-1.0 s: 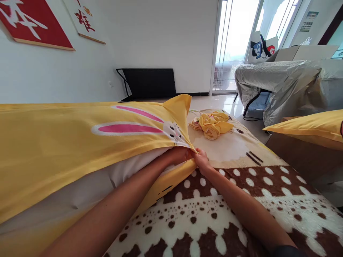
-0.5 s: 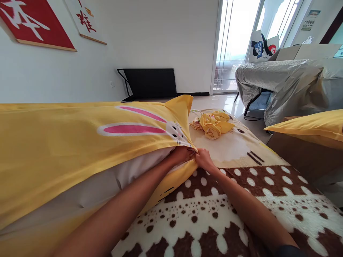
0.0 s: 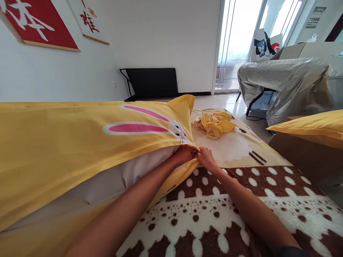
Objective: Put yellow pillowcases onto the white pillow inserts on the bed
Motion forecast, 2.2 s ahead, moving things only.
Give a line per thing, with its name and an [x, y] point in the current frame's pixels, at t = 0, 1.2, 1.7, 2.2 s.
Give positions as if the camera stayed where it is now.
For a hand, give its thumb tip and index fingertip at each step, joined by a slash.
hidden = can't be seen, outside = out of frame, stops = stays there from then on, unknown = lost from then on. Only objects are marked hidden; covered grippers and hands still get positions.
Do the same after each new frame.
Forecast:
yellow bunny pillowcase: [96, 146] [99, 145] [94, 136] [102, 162]
right hand: [200, 153]/[196, 155] [193, 152]/[193, 156] [194, 155]/[192, 154] [191, 153]/[194, 158]

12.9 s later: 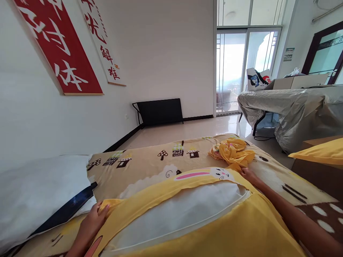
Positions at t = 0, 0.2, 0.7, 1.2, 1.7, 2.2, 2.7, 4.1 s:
yellow bunny pillowcase: [209, 232] [209, 243] [197, 246] [198, 254] [194, 239] [194, 237] [197, 233] [181, 227]
white pillow insert: [185, 212] [182, 214] [186, 210] [186, 216] [194, 215] [194, 214] [197, 207] [180, 163]
left hand: [106, 202]/[105, 207] [117, 210]/[122, 201] [138, 224]/[145, 205] [141, 231]/[151, 221] [162, 251]/outside [159, 235]/[158, 244] [158, 222]/[159, 221] [121, 173]/[126, 169]
right hand: [236, 169]/[237, 173] [239, 170]/[232, 168] [231, 194]/[222, 180] [233, 194]/[224, 192] [229, 220]/[224, 218] [229, 220]/[226, 219] [232, 207]/[234, 208] [234, 151]/[229, 155]

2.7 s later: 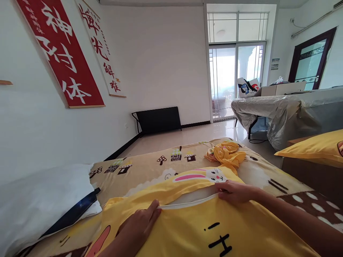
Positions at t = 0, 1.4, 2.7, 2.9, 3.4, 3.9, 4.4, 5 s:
yellow bunny pillowcase: [190, 218] [176, 206] [180, 178] [180, 177] [174, 192] [169, 191] [173, 194] [167, 196]
white pillow insert: [190, 198] [175, 160] [185, 188] [185, 190] [180, 215] [181, 207] [174, 207] [164, 210]
left hand: [158, 209]/[159, 211] [130, 167]/[134, 165] [151, 198]/[159, 194] [151, 199]/[159, 195] [155, 203]/[159, 204] [160, 207]/[162, 202] [127, 207]/[132, 198] [127, 218]/[126, 225]
right hand: [220, 196]/[222, 197] [218, 148]/[215, 152] [223, 171]/[219, 169] [222, 171]/[219, 169] [207, 189]/[202, 181] [209, 185]/[205, 189] [199, 192]/[204, 191] [193, 194]/[188, 187]

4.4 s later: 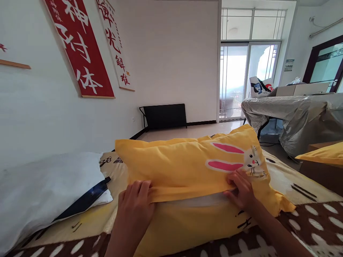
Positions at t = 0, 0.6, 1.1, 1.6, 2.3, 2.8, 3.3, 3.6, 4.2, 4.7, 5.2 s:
yellow bunny pillowcase: [196, 187] [190, 188] [202, 182] [203, 181] [206, 178] [207, 178] [209, 192] [209, 194] [208, 192] [209, 193] [207, 195]
white pillow insert: [198, 201] [188, 203] [210, 193] [214, 188] [214, 187] [214, 186] [213, 179] [213, 181] [217, 178] [218, 178] [218, 180]
left hand: [147, 196]/[151, 187] [149, 208]/[147, 215] [153, 202]/[146, 214] [161, 199]/[153, 213] [158, 200]/[148, 211] [158, 200]/[150, 209] [152, 209]/[154, 198] [155, 205]/[153, 209] [155, 203]/[155, 193] [161, 186]/[163, 189] [164, 196]/[167, 192]
right hand: [224, 188]/[230, 187] [219, 189]/[214, 181] [144, 222]/[147, 223] [151, 211]/[155, 221] [154, 210]/[155, 217] [158, 206]/[157, 216] [162, 203]/[159, 211] [161, 205]/[158, 212] [175, 192]/[173, 200] [173, 191]/[171, 201] [172, 195]/[170, 199]

